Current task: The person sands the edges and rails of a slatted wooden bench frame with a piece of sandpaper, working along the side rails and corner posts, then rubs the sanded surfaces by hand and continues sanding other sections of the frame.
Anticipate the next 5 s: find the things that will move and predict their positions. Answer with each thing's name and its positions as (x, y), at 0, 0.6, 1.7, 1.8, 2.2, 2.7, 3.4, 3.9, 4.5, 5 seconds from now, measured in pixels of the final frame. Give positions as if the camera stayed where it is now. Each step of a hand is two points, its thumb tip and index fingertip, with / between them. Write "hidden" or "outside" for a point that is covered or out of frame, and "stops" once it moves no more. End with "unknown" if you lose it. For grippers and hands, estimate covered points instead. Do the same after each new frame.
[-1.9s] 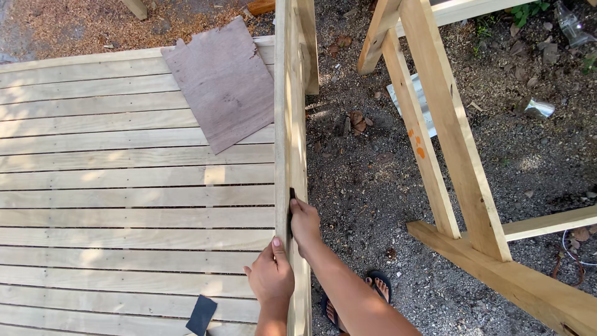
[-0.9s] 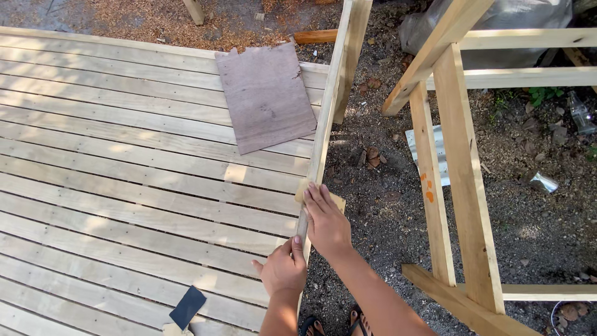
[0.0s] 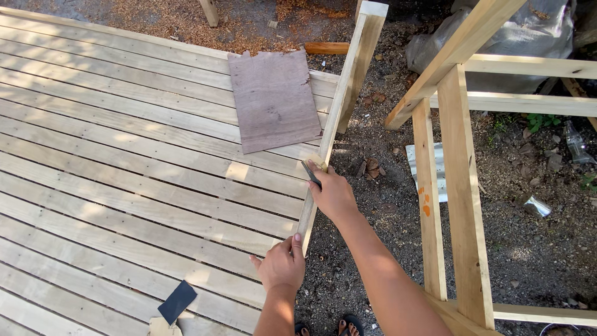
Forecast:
folded sandpaper, black with tan backing: (313, 169) (320, 151) (319, 155) (316, 200) (326, 171) (322, 175) (297, 267) (292, 279) (302, 225) (301, 227)
left hand: (296, 234)/(299, 241) (298, 234)/(301, 246) (290, 238)/(296, 255) (290, 239)/(296, 254) (287, 244)/(289, 263) (285, 246)/(287, 264) (279, 251)/(280, 269) (277, 252)/(277, 270) (275, 253)/(277, 269) (275, 252)/(275, 265)
right hand: (308, 186)/(307, 163) (313, 169)/(316, 150) (318, 167)/(325, 148) (312, 212)/(316, 195) (319, 179)/(309, 187) (318, 183)/(307, 187) (296, 265)/(290, 252) (290, 271)/(291, 251) (298, 242)/(297, 230) (297, 240)/(293, 234)

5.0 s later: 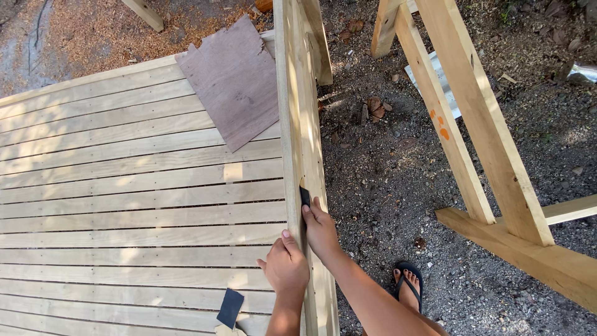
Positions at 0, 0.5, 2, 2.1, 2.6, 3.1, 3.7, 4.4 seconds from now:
folded sandpaper, black with tan backing: (305, 197) (303, 218) (310, 199) (309, 228) (311, 240) (311, 285) (314, 257) (302, 177)
left hand: (285, 232)/(293, 243) (286, 229)/(293, 238) (285, 231)/(296, 245) (286, 231)/(295, 245) (284, 232)/(294, 246) (283, 232)/(293, 244) (292, 231)/(303, 246) (292, 243)/(297, 231)
right hand: (304, 211)/(300, 206) (305, 220)/(302, 207) (307, 218)/(299, 221) (306, 229)/(305, 218) (305, 230)/(301, 217) (306, 286)/(301, 265) (311, 262)/(300, 254) (300, 184)/(300, 167)

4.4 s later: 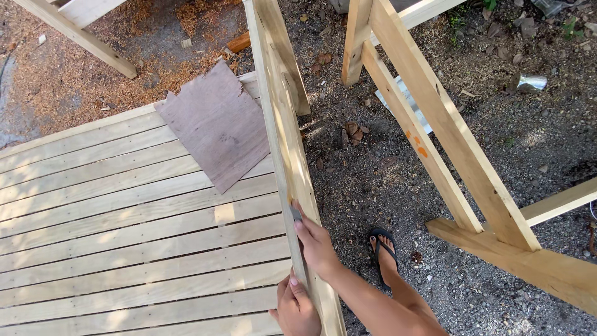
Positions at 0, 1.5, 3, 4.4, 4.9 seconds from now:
folded sandpaper, black with tan backing: (296, 212) (278, 94) (295, 206) (274, 100) (283, 138)
left hand: (293, 279)/(295, 265) (278, 147)/(283, 157) (270, 166)/(284, 188) (268, 166)/(281, 193) (270, 163)/(282, 187)
right hand: (295, 219)/(292, 202) (273, 99)/(278, 115) (294, 205)/(289, 198) (273, 102)/(265, 107) (283, 139)/(275, 148)

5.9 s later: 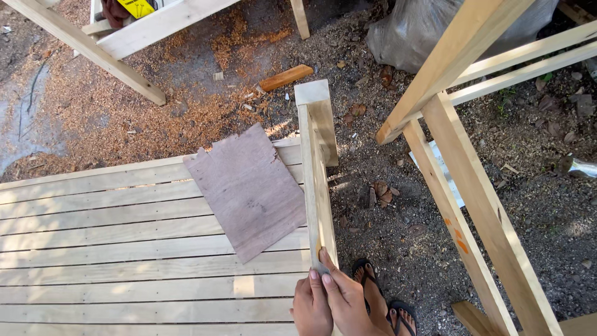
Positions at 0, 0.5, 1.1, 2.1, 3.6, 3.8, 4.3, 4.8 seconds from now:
folded sandpaper, black with tan backing: (321, 264) (325, 250) (309, 171) (305, 127) (319, 154) (316, 138) (317, 159) (331, 152)
left hand: (312, 271)/(320, 274) (322, 272)/(325, 257) (305, 187)/(314, 191) (305, 190)/(300, 200) (305, 139)/(296, 142) (305, 146)/(301, 152) (306, 153)/(304, 162) (304, 151)/(301, 164)
right hand: (324, 265)/(322, 244) (330, 265)/(328, 243) (314, 182)/(309, 158) (307, 144)/(302, 132) (317, 146)/(312, 148) (317, 146)/(313, 153) (323, 162)/(315, 145) (337, 149)/(330, 138)

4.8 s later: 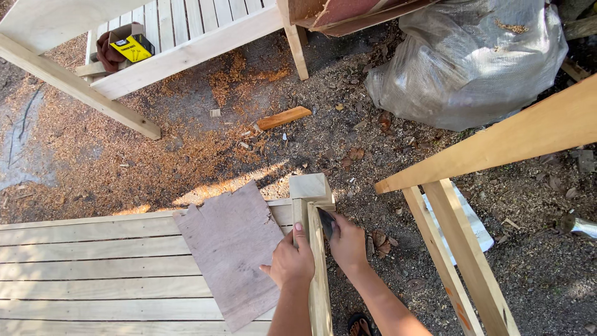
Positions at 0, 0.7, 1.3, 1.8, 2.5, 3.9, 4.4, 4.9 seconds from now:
folded sandpaper, black with tan backing: (326, 222) (316, 209) (316, 219) (328, 213) (321, 220) (312, 286) (314, 270) (310, 237)
right hand: (332, 220)/(325, 207) (319, 200)/(322, 199) (321, 204)/(327, 209) (344, 199)/(345, 203) (332, 203)/(338, 209) (308, 265)/(307, 246) (309, 265)/(308, 247) (310, 242)/(306, 229)

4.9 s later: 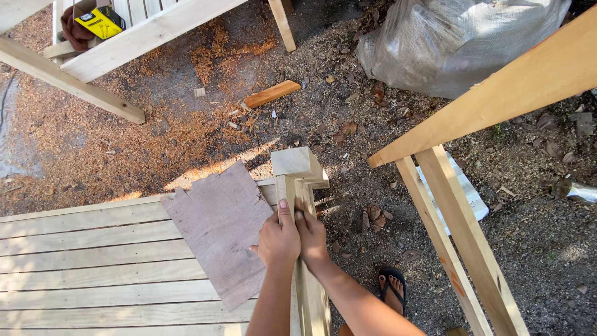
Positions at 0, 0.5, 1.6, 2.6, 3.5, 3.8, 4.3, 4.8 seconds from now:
folded sandpaper, black with tan backing: (299, 213) (301, 218) (300, 232) (293, 196) (295, 227) (292, 198) (296, 190) (287, 189)
left hand: (283, 202)/(282, 211) (282, 203)/(281, 211) (284, 204)/(285, 213) (281, 206)/(284, 216) (277, 205)/(285, 218) (276, 206)/(282, 217) (277, 202)/(284, 211) (279, 216)/(289, 222)
right hand: (299, 218)/(295, 205) (300, 229)/(293, 221) (298, 229)/(294, 213) (295, 213)/(293, 198) (296, 230)/(292, 211) (295, 214)/(294, 198) (294, 182)/(291, 173) (291, 209)/(292, 188)

